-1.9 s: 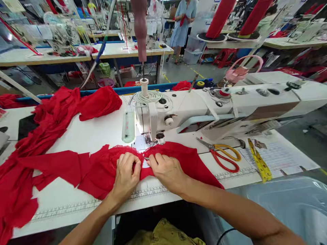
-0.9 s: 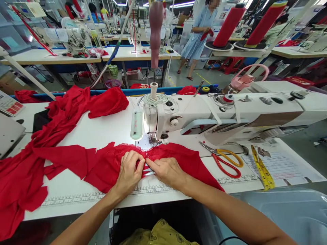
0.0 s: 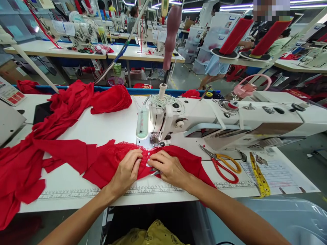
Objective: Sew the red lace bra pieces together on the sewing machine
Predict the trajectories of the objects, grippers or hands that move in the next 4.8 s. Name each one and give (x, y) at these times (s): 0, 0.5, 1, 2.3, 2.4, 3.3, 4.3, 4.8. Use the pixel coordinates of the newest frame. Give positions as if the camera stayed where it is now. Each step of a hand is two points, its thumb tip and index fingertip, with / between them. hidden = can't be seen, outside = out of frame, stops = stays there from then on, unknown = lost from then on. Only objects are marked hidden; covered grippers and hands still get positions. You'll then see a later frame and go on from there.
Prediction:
red lace bra: (145, 163) (147, 163) (146, 164) (150, 159) stops
pink-handled thread snips: (157, 172) (159, 173) (158, 174) (163, 166) (163, 167) (164, 165) (158, 165) (160, 168)
left hand: (140, 157)/(146, 157) (142, 160)/(146, 160) (143, 162)/(147, 162) (149, 166)/(148, 147) (149, 165)/(148, 146) (149, 164)/(147, 149) (148, 164)/(153, 154) (146, 167)/(152, 155)
right hand: (159, 163)/(148, 163) (160, 164)/(149, 161) (160, 165)/(147, 161) (154, 167)/(155, 150) (154, 168)/(155, 149) (154, 168)/(158, 151) (156, 161)/(150, 152) (155, 166)/(151, 152)

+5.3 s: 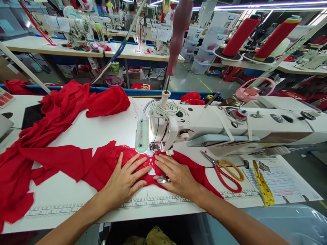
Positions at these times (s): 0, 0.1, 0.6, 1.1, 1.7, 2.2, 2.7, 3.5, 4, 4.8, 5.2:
pink-handled thread snips: (163, 180) (164, 180) (166, 177) (165, 178) (157, 175) (161, 174) stops
left hand: (144, 180)/(151, 167) (144, 180)/(151, 167) (143, 180)/(151, 168) (143, 179)/(151, 167) (146, 179)/(149, 167) (147, 177)/(151, 164) (146, 176)/(150, 165) (145, 177)/(149, 168) (143, 178)/(147, 173) stops
right hand: (157, 177)/(153, 161) (157, 177)/(153, 162) (156, 176)/(155, 162) (158, 173)/(155, 161) (161, 171)/(151, 167) (159, 170)/(153, 162) (157, 170)/(154, 159) stops

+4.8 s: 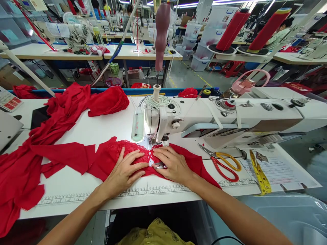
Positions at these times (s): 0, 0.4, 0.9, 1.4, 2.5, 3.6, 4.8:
pink-handled thread snips: (160, 165) (161, 166) (161, 165) (161, 165) (167, 167) (155, 171) (152, 164)
left hand: (142, 170)/(149, 164) (142, 170)/(148, 166) (142, 170)/(147, 167) (143, 170)/(147, 167) (141, 171)/(149, 166) (144, 159)/(144, 164) (142, 160)/(144, 164)
right hand: (154, 164)/(153, 153) (154, 164)/(152, 153) (154, 163)/(153, 153) (154, 164)/(153, 153) (164, 162)/(157, 157) (161, 166)/(149, 163) (155, 164)/(157, 167)

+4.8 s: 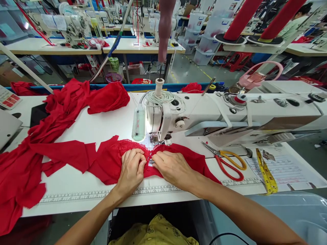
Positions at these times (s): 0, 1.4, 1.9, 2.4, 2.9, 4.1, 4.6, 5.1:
pink-handled thread snips: (153, 163) (152, 162) (153, 161) (151, 170) (158, 167) (157, 166) (157, 166) (164, 162)
left hand: (143, 159)/(145, 163) (142, 158)/(144, 162) (142, 158)/(145, 162) (141, 158)/(144, 163) (139, 169)/(144, 165) (141, 169)/(151, 162) (148, 161)/(152, 158) (146, 161)/(151, 153)
right hand: (157, 163)/(159, 166) (158, 159)/(157, 165) (153, 161)/(156, 161) (154, 162)/(152, 166) (162, 162)/(150, 158) (162, 161)/(148, 158) (156, 161)/(149, 155) (155, 163)/(155, 148)

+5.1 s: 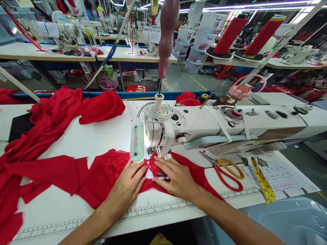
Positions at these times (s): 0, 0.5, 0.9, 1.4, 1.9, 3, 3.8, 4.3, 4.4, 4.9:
red lace bra: (148, 171) (149, 170) (149, 171) (149, 171) (149, 171) (149, 171) (148, 178) (147, 179) (147, 178) (147, 176)
pink-handled thread snips: (163, 176) (166, 179) (166, 180) (166, 180) (166, 178) (165, 176) (175, 160) (180, 151) stops
left hand: (144, 176)/(149, 167) (144, 177)/(146, 165) (144, 177)/(144, 166) (144, 178)/(145, 172) (143, 177)/(143, 166) (143, 180)/(145, 174) (142, 185)/(145, 181) (142, 188)/(146, 181) (140, 188)/(146, 181) (137, 188)/(146, 179)
right hand: (153, 178)/(154, 161) (154, 180)/(157, 162) (154, 180)/(161, 172) (155, 180)/(160, 169) (154, 180)/(159, 166) (155, 181)/(155, 163) (167, 162)/(169, 154) (158, 182)/(149, 182) (157, 180)/(149, 180) (158, 179)/(148, 177)

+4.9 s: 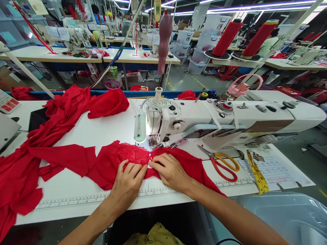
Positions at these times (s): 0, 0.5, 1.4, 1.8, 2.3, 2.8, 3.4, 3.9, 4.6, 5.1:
red lace bra: (148, 163) (149, 165) (150, 163) (150, 166) (126, 200) (120, 198) (122, 193) (123, 192) (124, 175) (125, 168)
left hand: (139, 172)/(147, 165) (140, 174)/(149, 169) (141, 174)/(149, 167) (146, 164)/(150, 149) (123, 173)/(119, 180) (119, 187)/(127, 190) (112, 200)/(122, 202) (120, 205)/(130, 205) (142, 146)/(141, 152) (139, 153)/(140, 156)
right hand: (158, 166)/(149, 164) (160, 161)/(147, 157) (160, 154)/(156, 146) (170, 155)/(167, 158) (144, 175)/(132, 174) (137, 181)/(140, 184) (146, 183)/(142, 190) (143, 194)/(136, 195) (138, 158)/(145, 162) (149, 158)/(146, 162)

